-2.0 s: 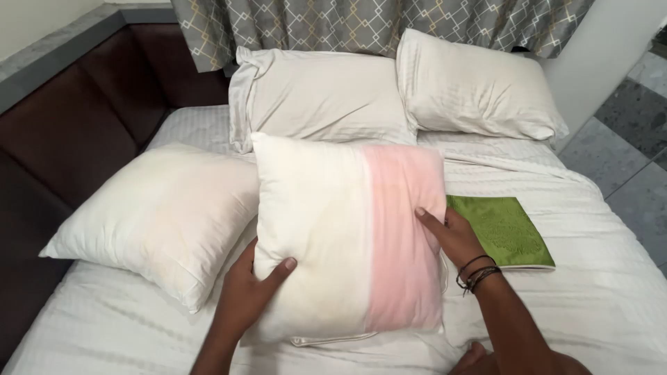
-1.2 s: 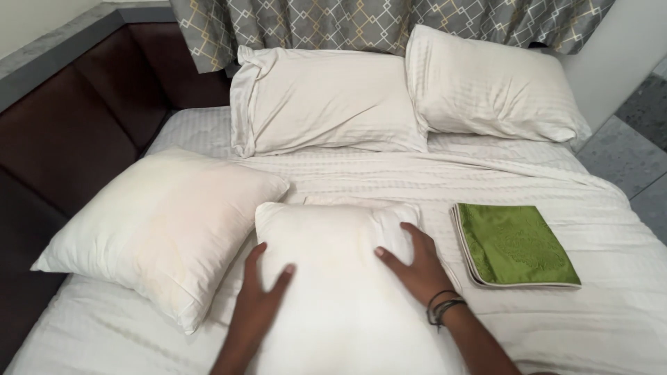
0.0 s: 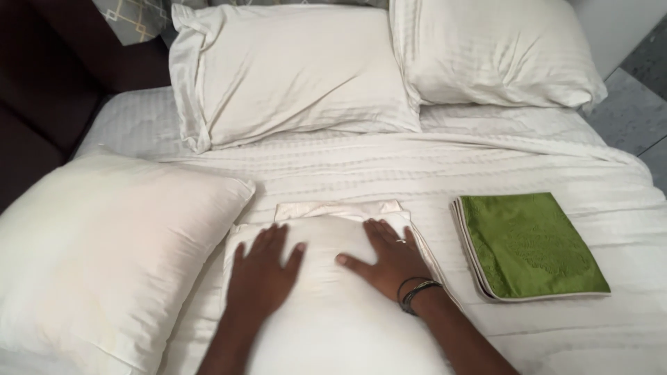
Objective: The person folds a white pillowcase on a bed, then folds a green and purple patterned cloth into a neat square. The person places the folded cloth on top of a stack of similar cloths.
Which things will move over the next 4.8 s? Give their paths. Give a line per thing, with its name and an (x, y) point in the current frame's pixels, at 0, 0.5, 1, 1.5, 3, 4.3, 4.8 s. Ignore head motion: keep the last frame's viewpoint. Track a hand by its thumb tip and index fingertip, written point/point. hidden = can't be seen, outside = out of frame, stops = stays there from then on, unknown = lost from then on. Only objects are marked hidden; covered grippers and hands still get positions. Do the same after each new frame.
small white square cushion with a pink band on one side: (333, 307) (321, 321) (338, 315) (332, 308) (337, 317) (346, 328) (342, 303)
left hand: (303, 245)/(286, 222) (232, 287)/(212, 258) (333, 291)/(327, 248) (311, 248)/(294, 220) (339, 260)/(330, 229) (249, 314)/(247, 309) unknown
right hand: (338, 260)/(370, 220) (366, 234)/(390, 187) (339, 277)/(333, 238) (351, 247)/(369, 217) (344, 248)/(344, 218) (442, 286)/(440, 302) (415, 276)/(428, 254)

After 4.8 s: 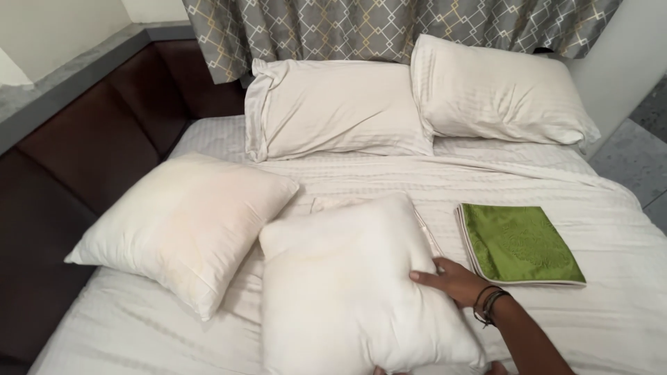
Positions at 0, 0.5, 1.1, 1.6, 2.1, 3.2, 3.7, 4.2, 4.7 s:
small white square cushion with a pink band on one side: (354, 286) (354, 290) (348, 292) (353, 289) (343, 281) (350, 258) (344, 244) (343, 251) (348, 274)
right hand: (414, 272)/(429, 264) (441, 280)/(450, 284) (360, 271)/(361, 246) (382, 242)/(394, 222) (385, 226)/(390, 208) (385, 208)/(380, 203) (363, 211)/(374, 192) (353, 221)/(350, 207) (377, 225)/(391, 212)

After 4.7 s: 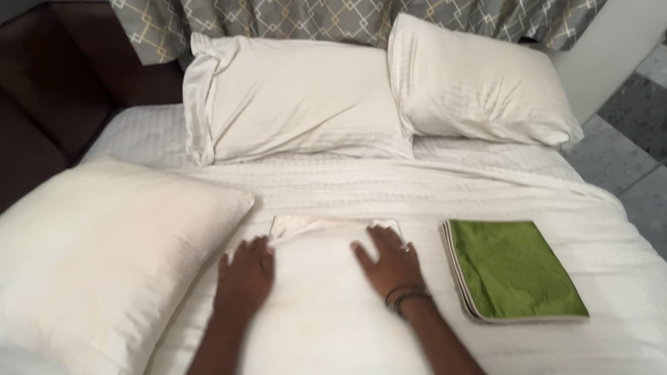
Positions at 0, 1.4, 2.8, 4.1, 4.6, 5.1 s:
small white square cushion with a pink band on one side: (323, 312) (321, 303) (318, 320) (328, 336) (327, 328) (323, 318)
left hand: (270, 253)/(263, 239) (307, 252)/(300, 224) (297, 239)/(295, 239) (234, 291)/(230, 270) (325, 312)/(311, 273) (230, 306)/(222, 278)
right hand: (355, 247)/(372, 227) (337, 239)/(342, 218) (333, 230)/(337, 231) (414, 238)/(421, 221) (329, 276)/(330, 248) (385, 240)/(390, 221)

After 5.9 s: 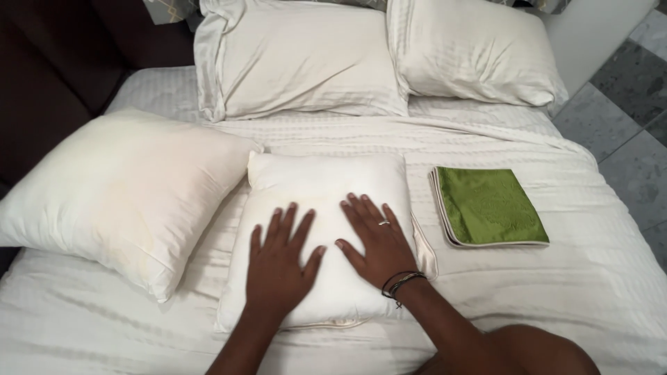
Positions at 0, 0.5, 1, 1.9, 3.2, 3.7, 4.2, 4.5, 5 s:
small white square cushion with a pink band on one side: (327, 235) (320, 234) (321, 231) (331, 235) (352, 233) (336, 233) (338, 247) (352, 257) (348, 248)
left hand: (321, 246)/(311, 210) (231, 230)/(226, 224) (322, 256)/(317, 220) (265, 215)/(262, 237) unknown
right hand: (340, 241)/(341, 203) (383, 203)/(395, 184) (328, 242)/(322, 210) (381, 205)/(405, 214) (297, 235)/(295, 202) (333, 181)/(323, 164) (335, 179)/(354, 168) (366, 179)/(385, 171) (357, 172)/(359, 158)

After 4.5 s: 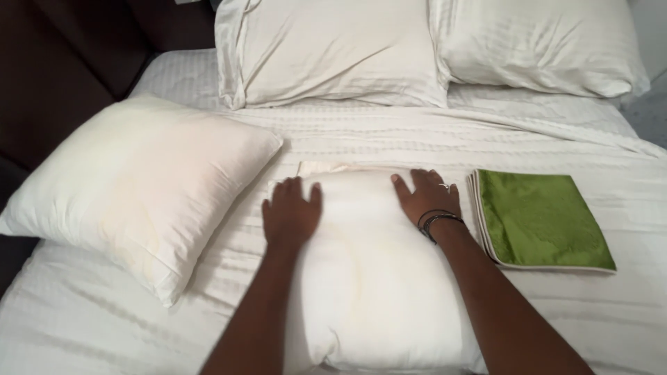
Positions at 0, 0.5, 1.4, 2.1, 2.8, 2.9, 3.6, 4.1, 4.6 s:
small white square cushion with a pink band on one side: (373, 266) (370, 258) (368, 258) (366, 264) (368, 261) (366, 259) (362, 249) (360, 238) (368, 240)
left hand: (317, 187)/(295, 177) (390, 198)/(377, 171) (287, 187)/(275, 179) (335, 242)/(314, 209) (376, 301)/(361, 254) (373, 309)/(357, 259) (290, 342)/(254, 275) (264, 333)/(281, 280) (291, 229)/(279, 224)
right hand: (394, 181)/(416, 172) (385, 175)/(388, 159) (414, 176)/(431, 173) (394, 216)/(414, 187) (368, 284)/(367, 240) (363, 289)/(362, 244) (462, 301)/(486, 253) (484, 311)/(479, 303) (464, 264)/(469, 257)

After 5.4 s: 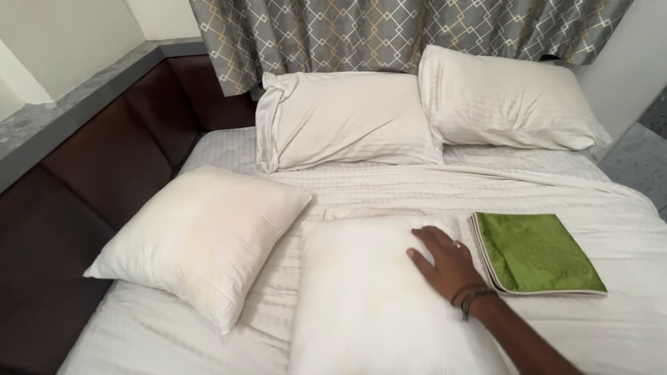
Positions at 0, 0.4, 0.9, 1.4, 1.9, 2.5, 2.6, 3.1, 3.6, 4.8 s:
small white square cushion with a pink band on one side: (388, 300) (378, 301) (381, 311) (387, 313) (383, 314) (381, 307) (390, 311) (378, 302) (381, 310) (378, 304)
right hand: (412, 253)/(415, 235) (375, 255)/(370, 239) (378, 252)/(400, 233) (417, 228)/(430, 208) (390, 252)/(405, 240) (429, 238)/(449, 230) (418, 238)/(428, 217) (384, 261)/(372, 243) (399, 246)/(414, 235) (381, 254)/(393, 231)

